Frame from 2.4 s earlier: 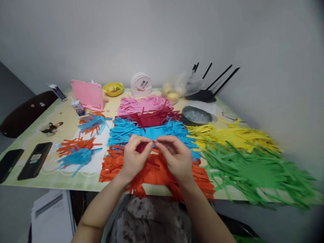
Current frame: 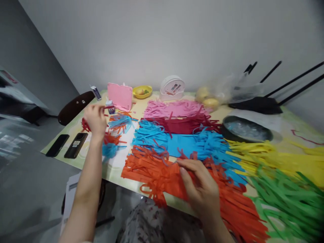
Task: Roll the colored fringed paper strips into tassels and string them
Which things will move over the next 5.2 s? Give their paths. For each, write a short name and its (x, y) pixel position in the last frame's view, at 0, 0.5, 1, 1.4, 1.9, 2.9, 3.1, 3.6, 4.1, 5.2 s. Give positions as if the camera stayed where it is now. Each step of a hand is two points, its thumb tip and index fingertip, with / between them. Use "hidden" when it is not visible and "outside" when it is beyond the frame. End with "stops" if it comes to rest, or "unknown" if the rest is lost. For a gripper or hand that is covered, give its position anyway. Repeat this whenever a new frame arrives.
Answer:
dark red paper tassel: (88, 124) (115, 121) (121, 123) stops
dark red fringed paper strip: hidden (180, 123) (185, 121) (186, 122) (186, 121) (138, 94) (115, 74) (183, 146) (196, 158) (188, 155)
left hand: (104, 109)/(105, 109) (135, 115)/(137, 116) (178, 131)/(179, 129) (180, 131)/(180, 128) (180, 126)/(180, 125) (125, 84)/(126, 86) (102, 78)/(102, 80) (171, 151)/(175, 151) (163, 153)/(178, 149) (170, 153)/(179, 139)
right hand: (182, 169)/(176, 165) (196, 123)/(192, 124) (190, 130)/(190, 131) (190, 128)/(191, 130) (189, 126)/(191, 125) (185, 112)/(185, 112) (193, 111)/(191, 113) (187, 159)/(181, 145) (220, 165)/(201, 153) (204, 156)/(193, 150)

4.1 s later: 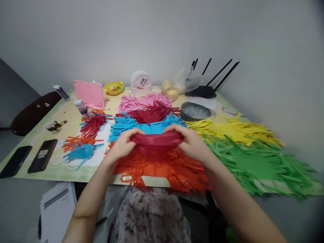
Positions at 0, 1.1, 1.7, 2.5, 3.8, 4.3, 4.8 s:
dark red fringed paper strip: (157, 140) (153, 139) (158, 142) (159, 148) (154, 143) stops
left hand: (134, 142)/(146, 136) (140, 142)/(146, 128) (137, 141)/(148, 137) (152, 152)/(143, 155) (140, 144)/(143, 149) (145, 147)/(143, 146) (143, 145)/(147, 147)
right hand: (176, 141)/(162, 136) (166, 138)/(158, 135) (171, 141)/(168, 138) (175, 147)/(171, 156) (170, 144)/(166, 150) (165, 145)/(163, 146) (168, 147)/(163, 149)

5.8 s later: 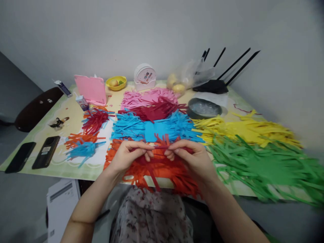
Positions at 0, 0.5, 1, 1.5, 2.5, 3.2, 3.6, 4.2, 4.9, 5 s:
dark red fringed paper strip: (160, 150) (159, 154) (145, 140) (148, 133) (140, 126) (142, 131) (142, 142) (146, 153) (131, 153) (118, 162)
left hand: (149, 150)/(154, 150) (154, 155)/(156, 156) (146, 150)/(152, 151) (148, 131)/(152, 129) (137, 116)/(138, 115) (150, 128)/(151, 128) (150, 137)/(152, 139) (154, 147)/(153, 144) (136, 149)/(137, 147) (106, 150)/(110, 148)
right hand: (170, 148)/(167, 150) (173, 161)/(163, 166) (154, 153)/(151, 155) (149, 134)/(148, 132) (194, 108)/(196, 105) (159, 128)/(162, 123) (153, 136)/(158, 132) (153, 144)/(153, 145) (148, 145)/(144, 145) (148, 151)/(143, 145)

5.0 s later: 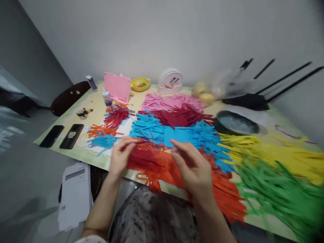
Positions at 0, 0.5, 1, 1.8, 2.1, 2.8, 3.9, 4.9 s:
dark red fringed paper strip: (139, 157) (94, 149) (100, 144) stops
pink fringed paper strip: (172, 103) (172, 103) (172, 103) (177, 100) (177, 101) (178, 99) (136, 57) (184, 138)
left hand: (129, 143)/(133, 143) (114, 141)/(117, 141) (156, 110)/(157, 111) (171, 103)/(172, 103) (175, 108)/(174, 105) (176, 104)/(173, 104) (126, 53)/(127, 54) (163, 137)/(171, 136)
right hand: (173, 153)/(169, 145) (173, 152)/(169, 144) (185, 104)/(182, 103) (188, 98)/(186, 96) (178, 109)/(179, 106) (179, 103)/(180, 101) (181, 90)/(179, 91) (206, 147)/(190, 137)

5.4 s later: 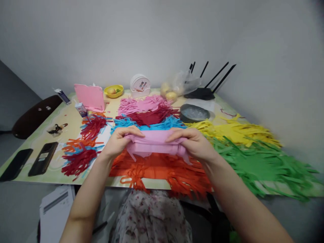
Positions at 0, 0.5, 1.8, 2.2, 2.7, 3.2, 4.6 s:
pink fringed paper strip: (155, 142) (153, 143) (154, 144) (153, 144) (154, 147) (153, 147) (150, 149)
left hand: (134, 140)/(143, 139) (141, 153)/(150, 136) (138, 146)/(143, 151) (144, 148)/(141, 147) (144, 146)/(147, 145) (143, 148)/(143, 154) (145, 152)/(149, 155)
right hand: (172, 140)/(164, 143) (178, 141)/(165, 152) (170, 144)/(170, 151) (163, 144)/(160, 139) (166, 147)/(161, 145) (165, 147)/(165, 152) (166, 159)/(154, 153)

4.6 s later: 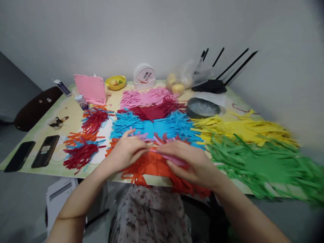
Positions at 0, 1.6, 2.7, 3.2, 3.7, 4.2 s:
pink fringed paper strip: (153, 146) (139, 126) (143, 141) (146, 147) (146, 146) (151, 151)
left hand: (148, 149)/(151, 153) (134, 114)/(134, 117) (151, 138)/(152, 139) (153, 142)/(153, 145) (154, 143)/(154, 145) (157, 146)/(154, 145)

